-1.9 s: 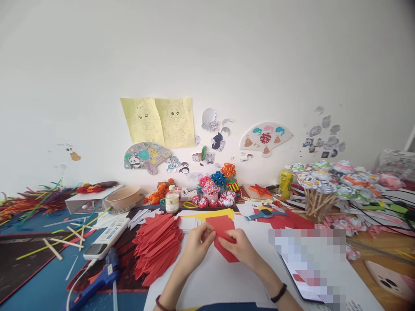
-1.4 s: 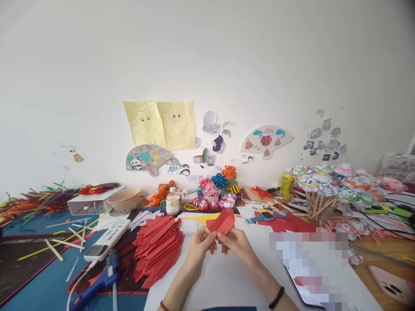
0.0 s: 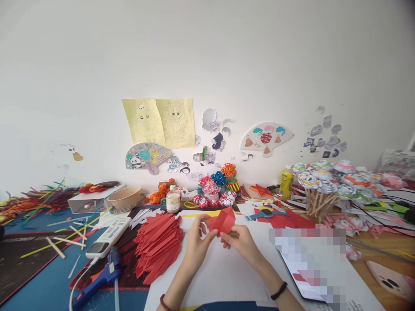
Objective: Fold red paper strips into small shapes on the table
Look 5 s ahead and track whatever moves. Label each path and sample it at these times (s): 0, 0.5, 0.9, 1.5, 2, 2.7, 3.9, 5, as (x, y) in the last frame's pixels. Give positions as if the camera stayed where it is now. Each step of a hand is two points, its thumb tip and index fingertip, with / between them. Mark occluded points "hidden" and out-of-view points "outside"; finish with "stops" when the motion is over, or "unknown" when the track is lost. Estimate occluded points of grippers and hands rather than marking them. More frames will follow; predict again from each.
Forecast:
left hand: (216, 229)/(213, 221) (219, 229)/(214, 238) unknown

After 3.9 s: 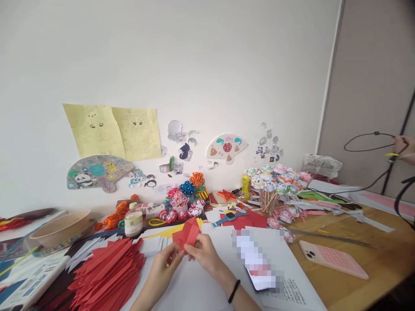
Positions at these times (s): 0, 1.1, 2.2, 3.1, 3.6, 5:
red paper piece: (189, 234) (189, 238) (186, 238) (183, 251) (184, 263) (183, 261)
left hand: (186, 250)/(182, 261) (185, 250)/(178, 261) (178, 246)/(179, 252) (174, 248)/(175, 253) (173, 261)/(176, 261) (173, 259)/(177, 256)
right hand: (184, 244)/(186, 249) (185, 248)/(183, 252) (186, 240)/(186, 241) (189, 242)/(193, 247) (190, 253)/(191, 252) (192, 254)/(191, 254)

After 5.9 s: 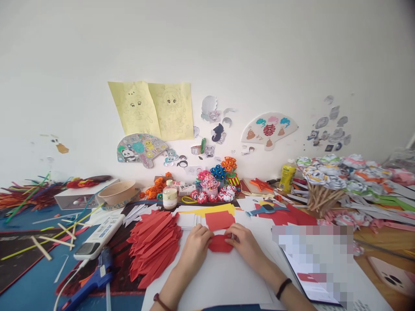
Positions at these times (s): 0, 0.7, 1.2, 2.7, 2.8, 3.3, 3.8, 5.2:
left hand: (210, 237)/(216, 240) (210, 237)/(215, 240) (217, 245)/(213, 249) (201, 244)/(215, 241) (199, 243)/(215, 240) (203, 239)/(213, 239) (210, 239)/(212, 240) (217, 238)/(218, 250)
right hand: (229, 237)/(226, 239) (230, 237)/(224, 242) (227, 240)/(227, 248) (237, 247)/(227, 252) (239, 249)/(225, 249) (237, 249)/(222, 248) (237, 250)/(222, 246) (223, 243)/(223, 248)

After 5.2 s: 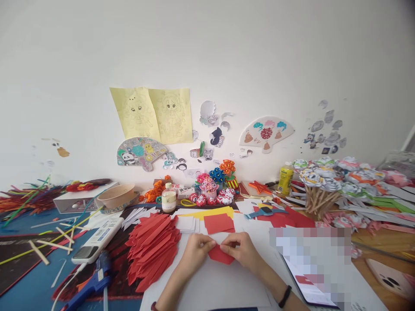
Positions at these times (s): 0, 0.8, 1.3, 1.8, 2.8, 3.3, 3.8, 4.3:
red paper piece: (221, 254) (223, 241) (220, 234) (218, 236) (218, 249) stops
left hand: (215, 241)/(216, 253) (218, 239)/(214, 228) (218, 242)/(218, 249) (210, 239)/(209, 245) (209, 249)/(209, 245) (209, 247)/(210, 243) (207, 246)/(209, 243) (205, 245)/(210, 251)
right hand: (220, 246)/(221, 251) (223, 236)/(221, 238) (224, 235)/(223, 236) (228, 235)/(227, 230) (227, 246)/(224, 245) (225, 248)/(222, 243) (225, 245)/(222, 242) (225, 245)/(223, 245)

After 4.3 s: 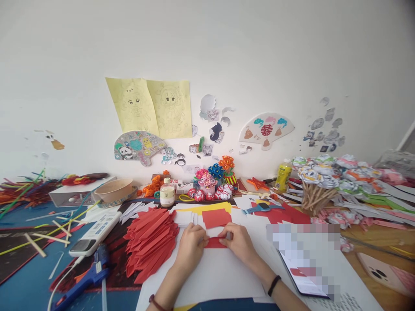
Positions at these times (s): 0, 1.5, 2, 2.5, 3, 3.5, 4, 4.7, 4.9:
left hand: (204, 238)/(208, 244) (210, 244)/(209, 246) (210, 245)/(209, 247) (210, 246)/(209, 247) (207, 246)/(209, 246) (208, 239)/(209, 240) (209, 241)/(207, 246) (208, 244)/(205, 250) (212, 241)/(211, 246)
right hand: (223, 239)/(221, 239) (229, 236)/(225, 240) (233, 238)/(225, 244) (221, 242)/(220, 248) (224, 243)/(218, 243) (222, 238)/(218, 237) (226, 241)/(225, 249) (225, 243)/(225, 249) (227, 239)/(225, 247)

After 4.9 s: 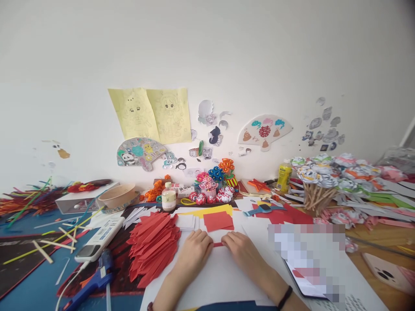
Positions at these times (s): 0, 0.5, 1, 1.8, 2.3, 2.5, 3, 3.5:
red paper piece: (218, 244) (219, 249) (217, 240) (214, 244) (197, 244) (149, 244) (144, 249) hidden
left hand: (212, 244)/(212, 249) (213, 246)/(215, 253) (207, 240)/(209, 244) (201, 245)/(201, 249) (181, 253)/(184, 253) (145, 252)/(147, 253) (138, 255)/(140, 256) (139, 257)/(140, 258)
right hand: (227, 242)/(226, 250) (228, 245)/(227, 253) (228, 235)/(225, 242) (226, 232)/(230, 249) (229, 229)/(221, 242) (227, 230)/(219, 244) (225, 233)/(218, 249) (224, 234)/(219, 251)

